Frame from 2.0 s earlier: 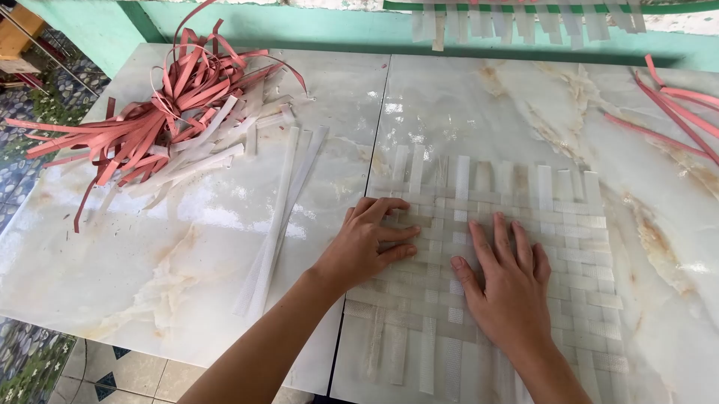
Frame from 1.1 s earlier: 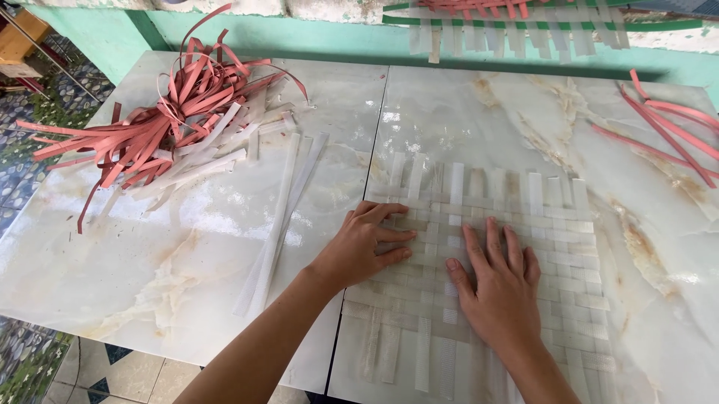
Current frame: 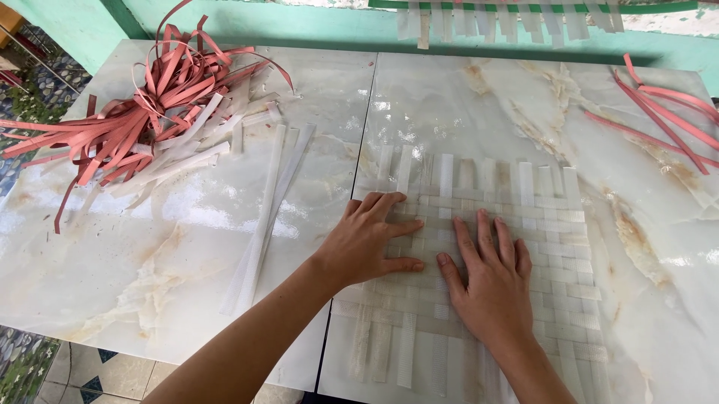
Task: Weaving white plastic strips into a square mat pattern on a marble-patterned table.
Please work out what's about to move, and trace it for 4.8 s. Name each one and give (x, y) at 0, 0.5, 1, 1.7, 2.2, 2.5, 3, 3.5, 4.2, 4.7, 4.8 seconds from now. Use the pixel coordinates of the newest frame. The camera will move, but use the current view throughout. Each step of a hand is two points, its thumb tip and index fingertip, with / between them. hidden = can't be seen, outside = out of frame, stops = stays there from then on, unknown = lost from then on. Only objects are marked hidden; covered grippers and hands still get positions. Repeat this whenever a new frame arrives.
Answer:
left hand: (423, 267)/(421, 224) (425, 263)/(424, 221) (422, 263)/(421, 222) (420, 271)/(422, 224) (421, 269)/(423, 221) (422, 270)/(424, 222) (424, 279)/(424, 221) stops
right hand: (442, 258)/(457, 219) (440, 258)/(457, 217) (443, 259)/(457, 219) (447, 275)/(448, 239) (439, 282)/(440, 242) (439, 284)/(437, 241) (440, 277)/(440, 231) (471, 292)/(474, 228) (466, 305)/(465, 230) (455, 306)/(457, 229) (455, 306)/(456, 229)

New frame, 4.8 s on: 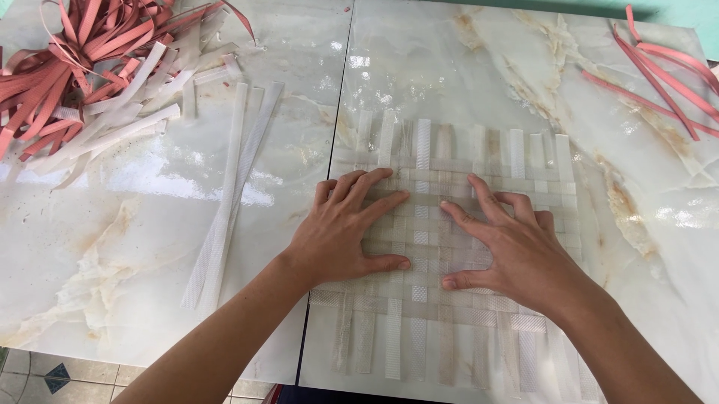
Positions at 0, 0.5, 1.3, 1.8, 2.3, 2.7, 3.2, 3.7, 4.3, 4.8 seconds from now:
left hand: (409, 265)/(406, 194) (400, 310)/(406, 199) (398, 345)/(411, 208) stops
right hand: (441, 288)/(443, 205) (439, 290)/(442, 206) (438, 290)/(441, 206) (439, 290)/(441, 206) (435, 291)/(451, 198) (437, 291)/(444, 206) (438, 288)/(445, 206) (455, 277)/(468, 195) (477, 277)/(473, 219) (466, 275)/(459, 221)

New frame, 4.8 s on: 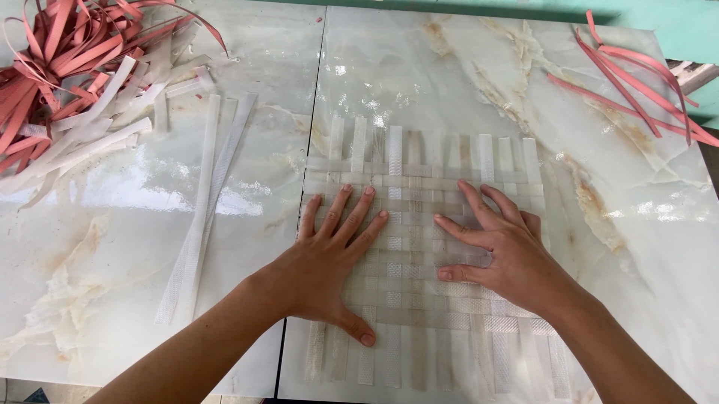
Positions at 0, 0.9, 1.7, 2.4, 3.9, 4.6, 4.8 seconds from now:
right hand: (441, 275)/(433, 222) (438, 276)/(430, 228) (438, 276)/(432, 226) (479, 291)/(474, 209) (463, 292)/(450, 241) stops

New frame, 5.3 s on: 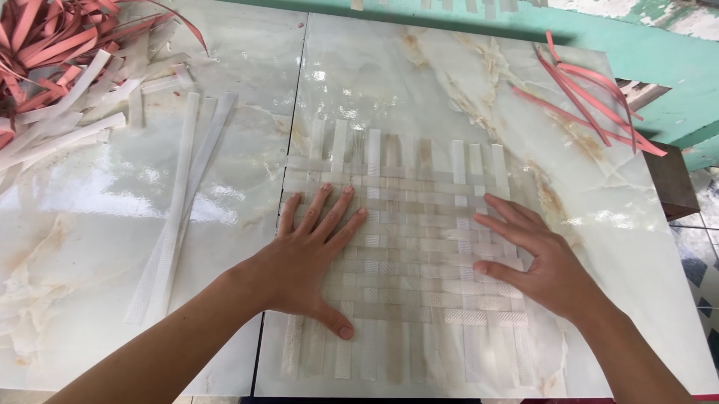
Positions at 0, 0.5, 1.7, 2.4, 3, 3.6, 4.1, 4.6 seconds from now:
right hand: (477, 269)/(471, 217) (470, 290)/(462, 224) (459, 273)/(450, 231) (459, 272)/(450, 231) (514, 249)/(515, 224) (495, 265)/(489, 237) (480, 265)/(474, 239) (480, 265)/(473, 238)

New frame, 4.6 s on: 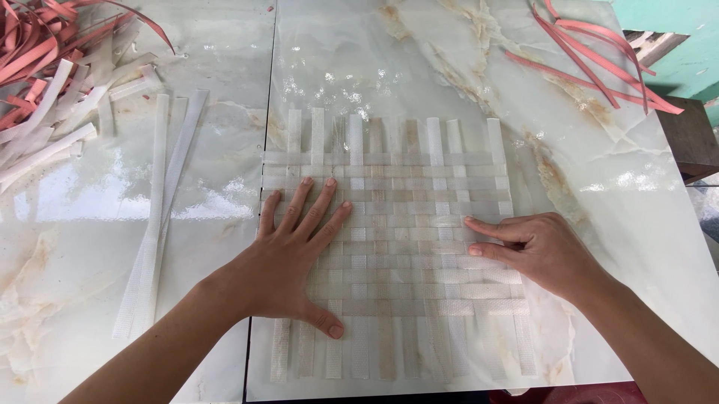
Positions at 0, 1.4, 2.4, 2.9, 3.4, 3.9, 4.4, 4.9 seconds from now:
right hand: (473, 252)/(466, 223) (477, 251)/(470, 221) (477, 249)/(467, 226) (527, 264)/(514, 220) (524, 261)/(511, 232) (505, 261)/(494, 236) (500, 262)/(491, 237) (498, 258)/(488, 235)

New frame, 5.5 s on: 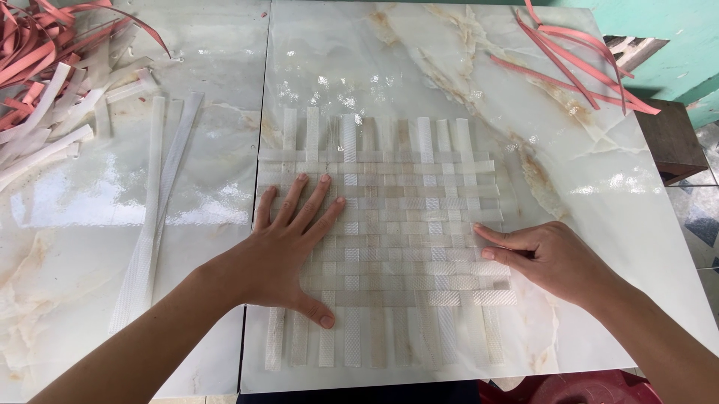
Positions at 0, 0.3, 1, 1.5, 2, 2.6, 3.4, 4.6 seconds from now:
right hand: (487, 253)/(476, 234) (488, 291)/(476, 222) (486, 320)/(475, 223) (489, 310)/(473, 220) (494, 318)/(480, 222) (492, 320)/(483, 223) stops

